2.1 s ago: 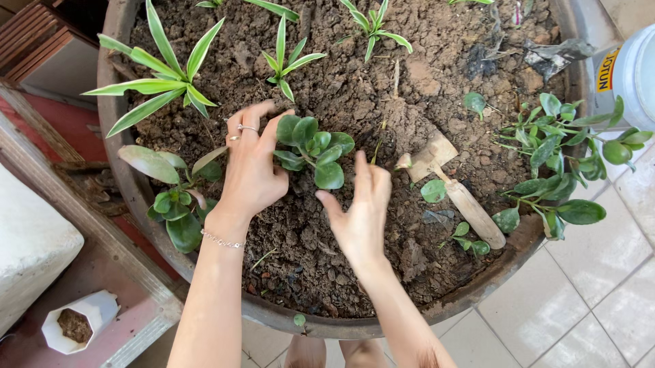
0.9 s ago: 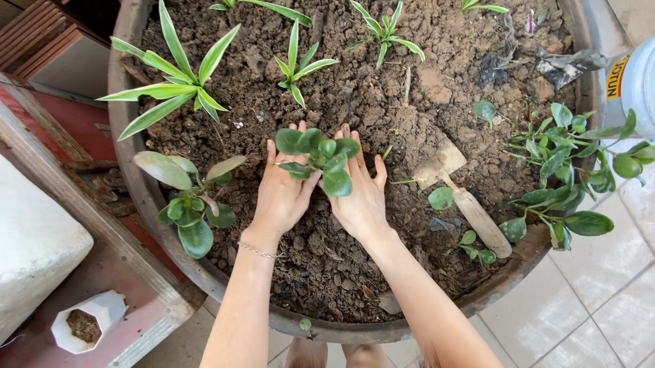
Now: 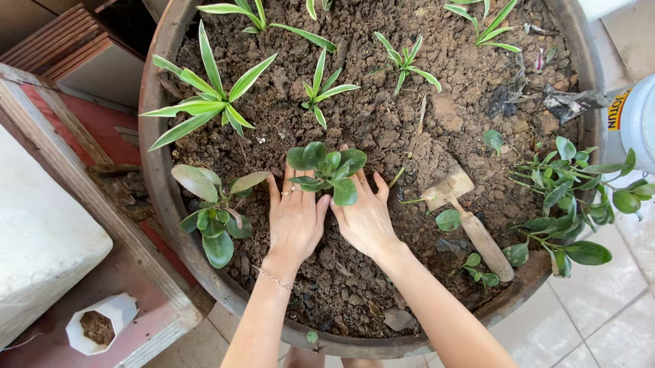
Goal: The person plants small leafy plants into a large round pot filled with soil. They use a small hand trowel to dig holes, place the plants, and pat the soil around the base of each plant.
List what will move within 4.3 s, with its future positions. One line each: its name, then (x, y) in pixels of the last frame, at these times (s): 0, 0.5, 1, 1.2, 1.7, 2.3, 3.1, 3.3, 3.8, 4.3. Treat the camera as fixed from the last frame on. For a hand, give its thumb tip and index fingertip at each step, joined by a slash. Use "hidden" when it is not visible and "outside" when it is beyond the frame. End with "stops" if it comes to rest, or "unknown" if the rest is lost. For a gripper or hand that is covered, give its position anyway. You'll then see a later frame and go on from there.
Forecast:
small hand trowel with wooden handle: (467, 218) (467, 218) (467, 218) (467, 218) (467, 218) (488, 213) (590, 217) (590, 251) outside (629, 160)
left hand: (327, 195)/(308, 157) (329, 198)/(314, 170) (349, 218)/(309, 189) (427, 279)/(406, 229) (434, 247)/(430, 227) (447, 246)/(426, 222) (451, 262)/(450, 250) (444, 260)/(442, 248) (442, 257)/(439, 246) (504, 221)/(499, 213)
right hand: (337, 202)/(336, 168) (337, 206)/(337, 170) (356, 230)/(375, 189) (414, 238)/(379, 222) (469, 283)/(445, 240) (501, 241)/(509, 229) (623, 284)/(605, 226) outside/(597, 268) outside outside/(650, 177)

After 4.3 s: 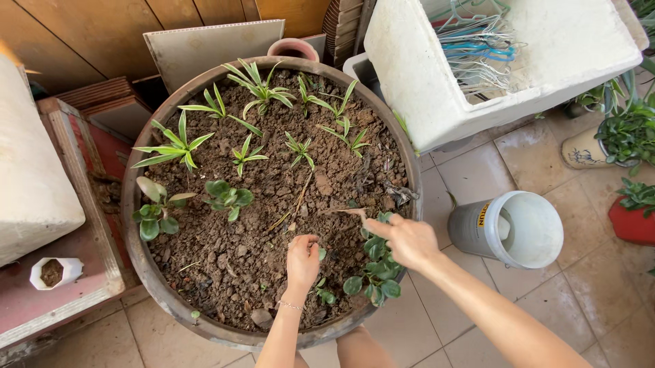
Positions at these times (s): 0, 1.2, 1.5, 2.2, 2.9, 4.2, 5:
small hand trowel with wooden handle: (361, 214) (403, 217) (397, 232) (375, 194) (363, 217) (334, 264) (358, 235)
crumpled gray plastic scrap: (401, 194) (401, 194) (401, 194) (401, 194) (401, 194) (401, 194) (365, 213)
left hand: (314, 244)/(315, 240) (328, 241)/(327, 238) (330, 244)/(329, 240) (330, 242)/(329, 239) (323, 241)/(322, 238) (268, 229)/(267, 220) (281, 261)/(280, 255)
right hand: (395, 239)/(364, 222) (406, 243)/(417, 223) (397, 254)/(407, 237) (381, 236)/(376, 208) (365, 257)/(371, 231) (358, 317)/(342, 275) (363, 281)/(363, 254)

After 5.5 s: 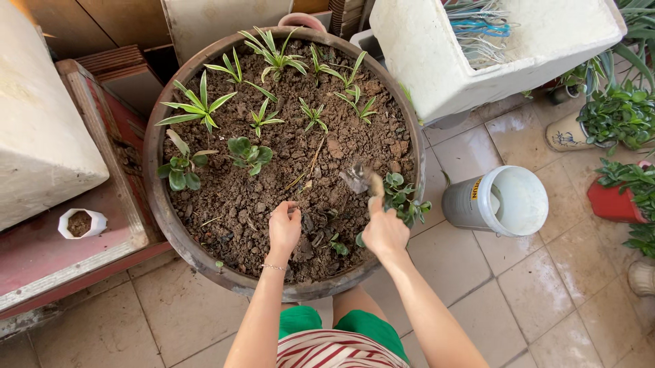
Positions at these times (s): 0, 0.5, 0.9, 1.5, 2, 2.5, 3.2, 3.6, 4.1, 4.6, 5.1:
small hand trowel with wooden handle: (376, 191) (305, 244) (310, 233) (308, 224) (372, 179) hidden hidden hidden hidden hidden hidden
crumpled gray plastic scrap: (355, 180) (319, 198) (288, 212) (242, 235) (242, 235) hidden hidden hidden hidden hidden hidden
plant cutting with broad round leaves: hidden hidden hidden hidden hidden hidden hidden hidden hidden (611, 6) outside
left hand: (296, 210)/(294, 205) (283, 213)/(280, 208) (254, 212)/(249, 205) (261, 196)/(262, 204) (363, 174)/(348, 163) (424, 177)/(410, 161) outside outside outside (593, 2)/outside outside
right hand: (374, 226)/(377, 196) (315, 293)/(310, 253) (324, 277)/(312, 238) (323, 264)/(325, 228) (369, 195)/(360, 193) (490, 175)/(456, 173) outside outside (596, 21)/(591, 23) outside outside

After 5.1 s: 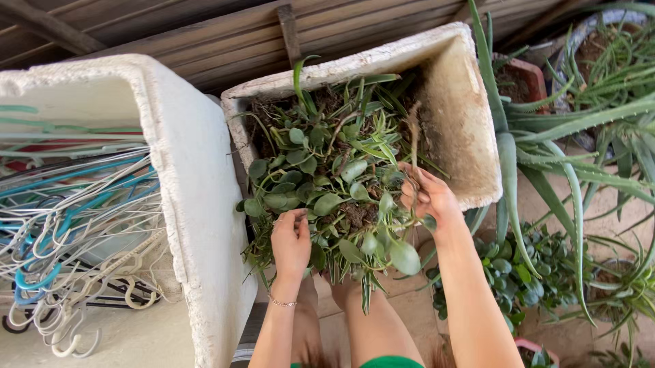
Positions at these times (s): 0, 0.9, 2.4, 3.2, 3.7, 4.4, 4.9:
plant cutting with broad round leaves: (391, 230) (327, 171) (297, 159) (284, 202) (255, 191) (278, 183) (275, 202)
left hand: (305, 220)/(305, 212) (338, 217)/(336, 211) (306, 217)/(296, 201) (318, 215)/(299, 202) (316, 218)/(306, 215) (327, 220)/(319, 209) (326, 229)/(322, 220)
right hand: (417, 170)/(399, 166) (368, 201)/(368, 192) (347, 209)/(338, 211) (349, 206)/(338, 197) (335, 211)/(322, 215) (333, 223)/(329, 226) (332, 233)/(328, 232)

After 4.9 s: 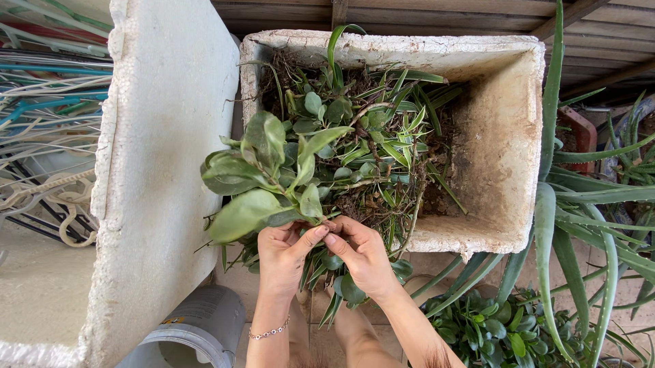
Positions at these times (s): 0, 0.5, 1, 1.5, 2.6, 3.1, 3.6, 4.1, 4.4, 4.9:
plant cutting with broad round leaves: (271, 179) (303, 184) (277, 224) (265, 245) (157, 249) hidden hidden hidden hidden hidden
left hand: (323, 232)/(321, 219) (313, 241)/(316, 228) (319, 274)/(305, 254) (275, 262)/(257, 247) (158, 310)/(139, 260) unknown
right hand: (328, 238)/(324, 236) (326, 269)/(322, 269) (310, 269)/(306, 254) (309, 273)/(309, 253) (492, 308)/(483, 244) unknown

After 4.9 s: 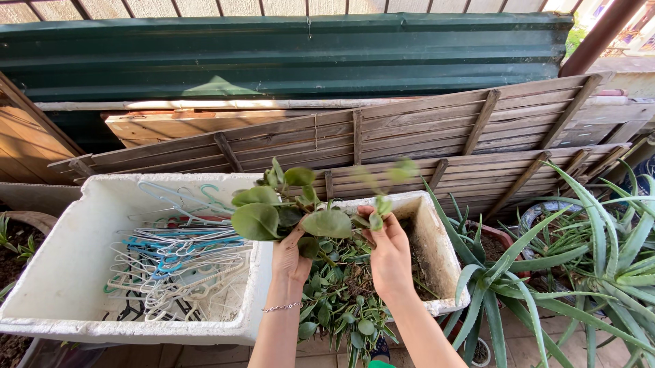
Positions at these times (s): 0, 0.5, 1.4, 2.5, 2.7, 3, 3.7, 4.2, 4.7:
plant cutting with broad round leaves: (276, 217) (266, 225) (299, 253) (288, 240) (288, 240) (293, 239) (292, 241) (292, 243) (267, 220)
leafy plant cutting with one pale leaf: (368, 199) (310, 208) (312, 184) (339, 178) (337, 181) (332, 175) (285, 175) (264, 181) (305, 184)
left hand: (304, 225)/(302, 215) (298, 226)/(296, 212) (327, 239)/(325, 225) (315, 233)/(304, 208) (311, 236)/(301, 214) (313, 236)/(305, 214) (306, 226)/(310, 212) (301, 215)/(282, 198) (273, 213)/(273, 207)
right hand: (374, 221)/(367, 213) (343, 249)/(351, 227) (343, 248)/(345, 233) (348, 230)/(345, 219) (345, 225)/(338, 212) (347, 218)/(337, 207) (335, 206)/(339, 199) (322, 239)/(320, 230) (344, 224)/(337, 231)

